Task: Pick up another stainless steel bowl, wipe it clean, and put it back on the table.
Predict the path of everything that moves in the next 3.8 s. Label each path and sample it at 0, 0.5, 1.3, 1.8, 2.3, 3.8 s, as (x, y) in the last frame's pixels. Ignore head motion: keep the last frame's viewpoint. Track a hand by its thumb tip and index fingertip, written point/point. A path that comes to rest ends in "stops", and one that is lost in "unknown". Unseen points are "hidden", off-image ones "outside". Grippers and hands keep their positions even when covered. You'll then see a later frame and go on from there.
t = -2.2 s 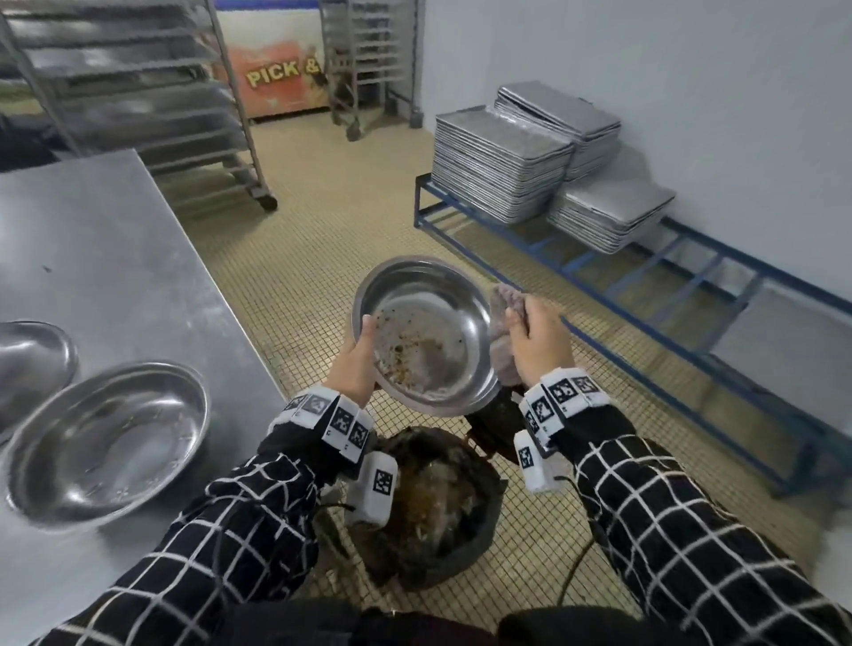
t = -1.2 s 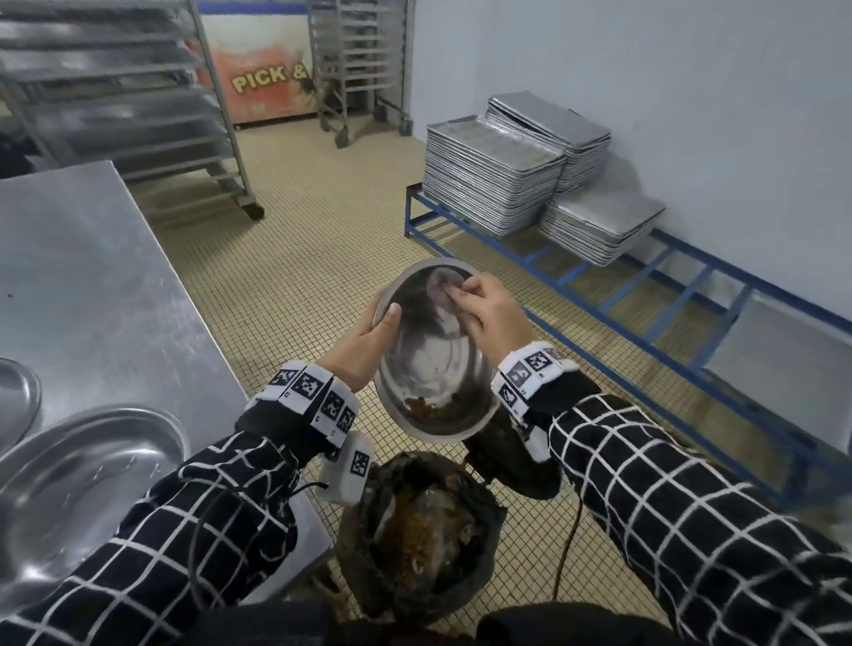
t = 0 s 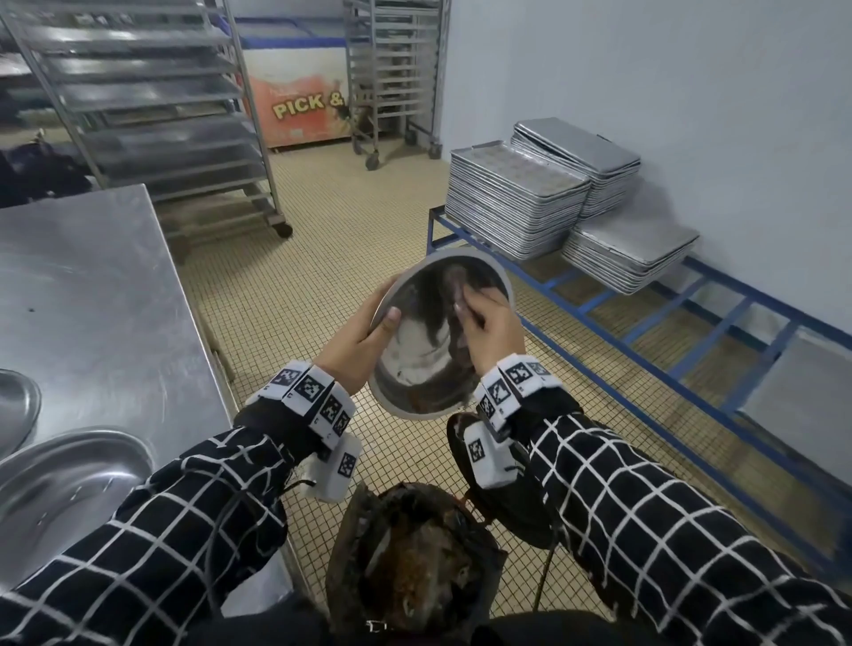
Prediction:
stainless steel bowl: (439, 333) (427, 312) (438, 340) (418, 317) (423, 306) (443, 308)
grey-brown wiping cloth: (457, 290) (394, 370) (443, 302) (401, 384) (387, 361) (535, 307)
left hand: (404, 304)/(409, 274) (378, 283)/(382, 257) (383, 301)/(382, 280) (371, 287)/(373, 261) (366, 293)/(348, 278) (413, 327)/(377, 282)
right hand: (458, 309)/(453, 295) (411, 384)/(395, 373) (448, 306)/(446, 298) (423, 396)/(406, 388) (383, 374)/(376, 338) (519, 314)/(524, 308)

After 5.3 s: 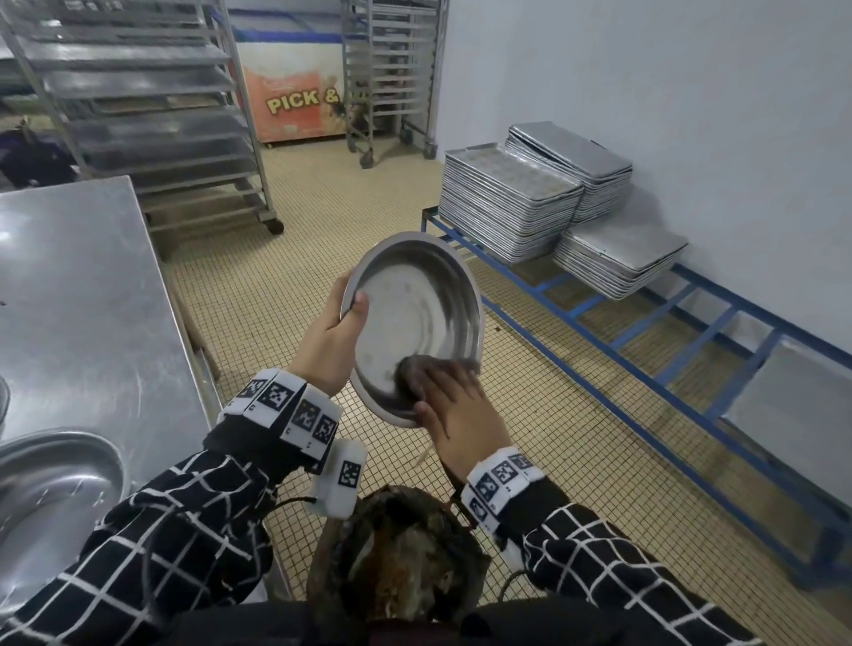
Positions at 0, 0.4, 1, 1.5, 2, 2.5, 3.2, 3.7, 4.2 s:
stainless steel bowl: (413, 328) (420, 384) (407, 300) (397, 320) (398, 313) (407, 351) (390, 307) (381, 333) (390, 325)
grey-brown wiping cloth: (423, 374) (485, 335) (498, 331) (383, 372) (390, 369) (467, 304) (489, 324) (397, 362) (370, 382)
left hand: (362, 284)/(370, 270) (369, 336)/(382, 358) (379, 340)/(369, 321) (342, 308)/(341, 298) (336, 292)/(326, 277) (346, 305)/(369, 321) (353, 328)/(345, 308) (323, 313)/(331, 299) (329, 288)/(336, 280)
right hand: (418, 400)/(414, 371) (468, 352)/(485, 326) (480, 328)/(480, 326) (369, 389)/(367, 370) (368, 400)/(356, 370) (450, 336)/(472, 291) (471, 330)/(472, 326) (377, 391)/(375, 383) (355, 415)/(340, 381)

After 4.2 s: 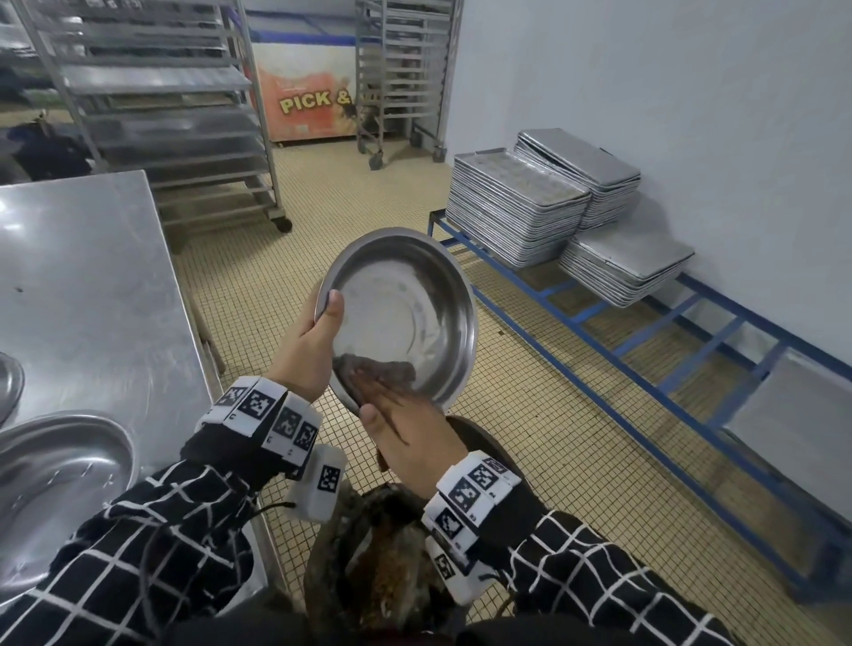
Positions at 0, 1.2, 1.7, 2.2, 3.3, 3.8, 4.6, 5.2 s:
stainless steel bowl: (395, 321) (426, 332) (423, 333) (412, 329) (422, 350) (420, 325) (427, 319) (387, 310)
grey-brown wiping cloth: (374, 376) (514, 336) (521, 322) (508, 310) (504, 307) (515, 303) (521, 314) (461, 347)
left hand: (339, 282)/(344, 276) (359, 299)/(382, 305) (354, 307)/(379, 312) (345, 310)/(375, 318) (345, 302)/(378, 318) (353, 308)/(378, 301) (374, 319)/(379, 312) (340, 294)/(326, 294)
right hand: (359, 407)/(345, 374) (498, 329)/(496, 329) (507, 321)/(513, 304) (495, 310)/(503, 289) (495, 306)/(492, 294) (501, 302)/(503, 284) (507, 314)/(514, 294) (453, 370)/(452, 338)

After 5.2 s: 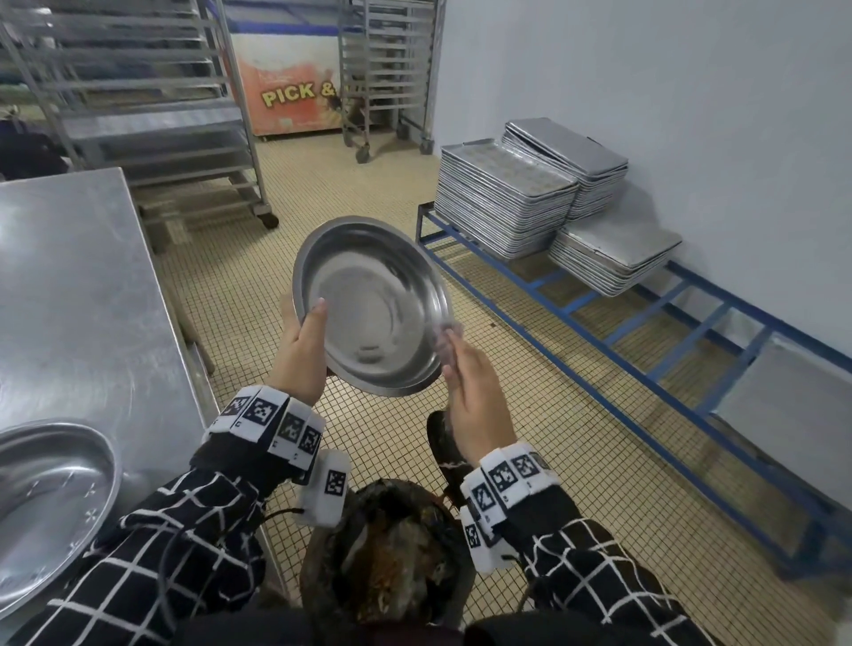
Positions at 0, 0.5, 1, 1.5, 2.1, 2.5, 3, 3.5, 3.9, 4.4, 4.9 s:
stainless steel bowl: (373, 306) (404, 385) (419, 366) (412, 338) (414, 341) (392, 340) (413, 366) (408, 389) (408, 380) (420, 378) (434, 399)
grey-brown wiping cloth: (449, 342) (447, 345) (503, 322) (443, 307) (416, 309) (446, 335) (487, 338) (425, 332) (450, 345) (487, 384) (488, 346)
left hand: (322, 292)/(310, 291) (363, 320)/(337, 320) (369, 305)/(382, 326) (349, 305)/(368, 313) (346, 308)/(368, 317) (322, 306)/(346, 317) (348, 313)/(369, 328) (382, 316)/(394, 340) (370, 312)/(385, 338) (380, 321)/(383, 343) (398, 342)/(405, 357)
right hand: (441, 365)/(440, 333) (445, 348)/(437, 348) (516, 312)/(505, 315) (420, 329)/(424, 284) (386, 343)/(388, 295) (419, 367)/(437, 320) (490, 340)/(480, 342) (420, 343)/(413, 320) (445, 356)/(446, 326) (507, 354)/(489, 342) (486, 325)/(475, 338)

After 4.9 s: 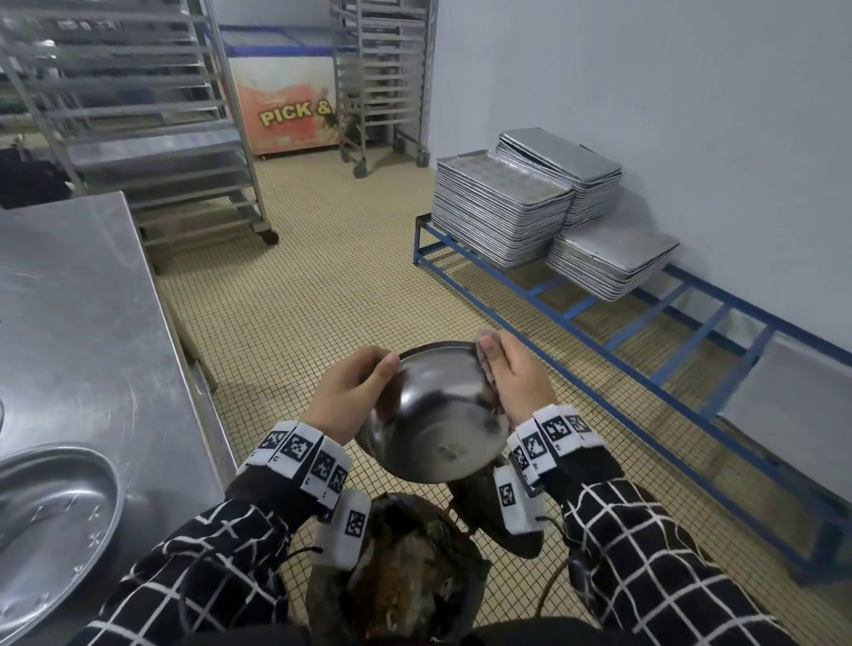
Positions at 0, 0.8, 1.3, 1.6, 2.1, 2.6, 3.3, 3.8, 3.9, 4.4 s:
stainless steel bowl: (434, 412) (407, 390) (408, 384) (425, 388) (431, 417) (408, 399) (420, 375) (433, 380) (435, 399) (401, 412)
grey-brown wiping cloth: (486, 357) (465, 356) (464, 325) (505, 390) (463, 356) (444, 334) (485, 326) (515, 363) (488, 348) (449, 338)
left hand: (396, 356)/(403, 371) (371, 329)/(382, 356) (378, 328)/(393, 354) (368, 334)/(381, 358) (401, 361)/(409, 381) (379, 330)/(397, 353) (375, 319)/(393, 343) (366, 346)/(377, 354) (380, 354)/(391, 361) (384, 337)/(395, 364)
right hand: (482, 336)/(473, 349) (470, 355)/(476, 331) (468, 343)/(472, 309) (510, 358)/(492, 359) (464, 338)/(459, 355) (446, 355)/(447, 326) (494, 335)/(495, 303) (516, 336)/(496, 348) (492, 332)/(479, 346) (422, 377)/(420, 344)

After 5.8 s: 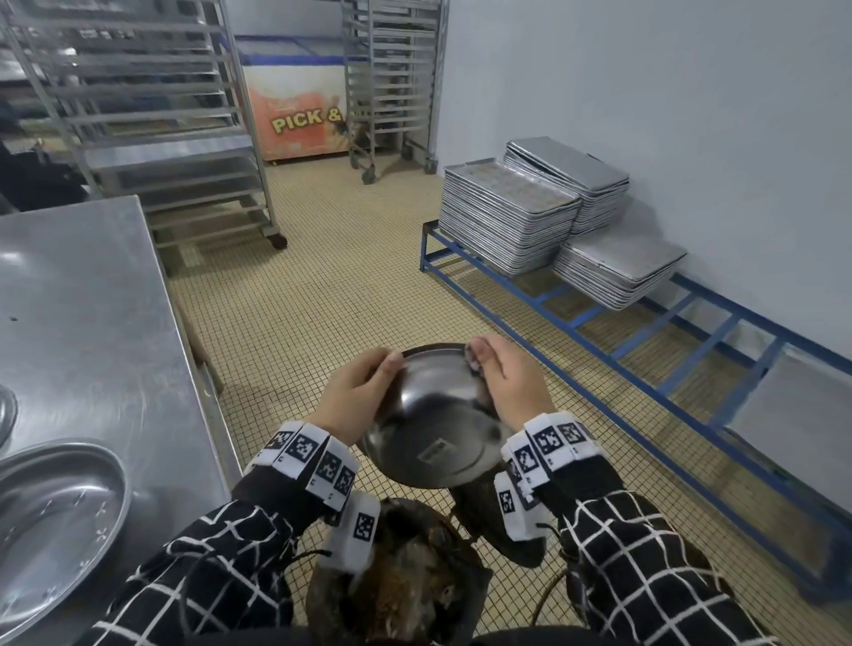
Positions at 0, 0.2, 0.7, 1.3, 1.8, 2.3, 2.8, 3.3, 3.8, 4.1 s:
stainless steel bowl: (433, 416) (422, 427) (420, 396) (431, 374) (417, 345) (380, 388) (243, 496) outside hidden hidden
grey-brown wiping cloth: (474, 357) (454, 360) (487, 366) (486, 395) (461, 426) (474, 433) (366, 566) outside outside outside
left hand: (394, 351)/(407, 364) (404, 348)/(410, 377) (368, 332)/(387, 351) (364, 326)/(382, 374) (356, 355)/(344, 323) (311, 404)/(315, 365) (79, 514)/(125, 488) unknown
right hand: (478, 340)/(471, 354) (450, 350)/(443, 345) (479, 384)/(492, 346) (526, 351)/(493, 358) (467, 391)/(463, 374) (450, 415)/(458, 405) (342, 512)/(342, 501) outside outside outside

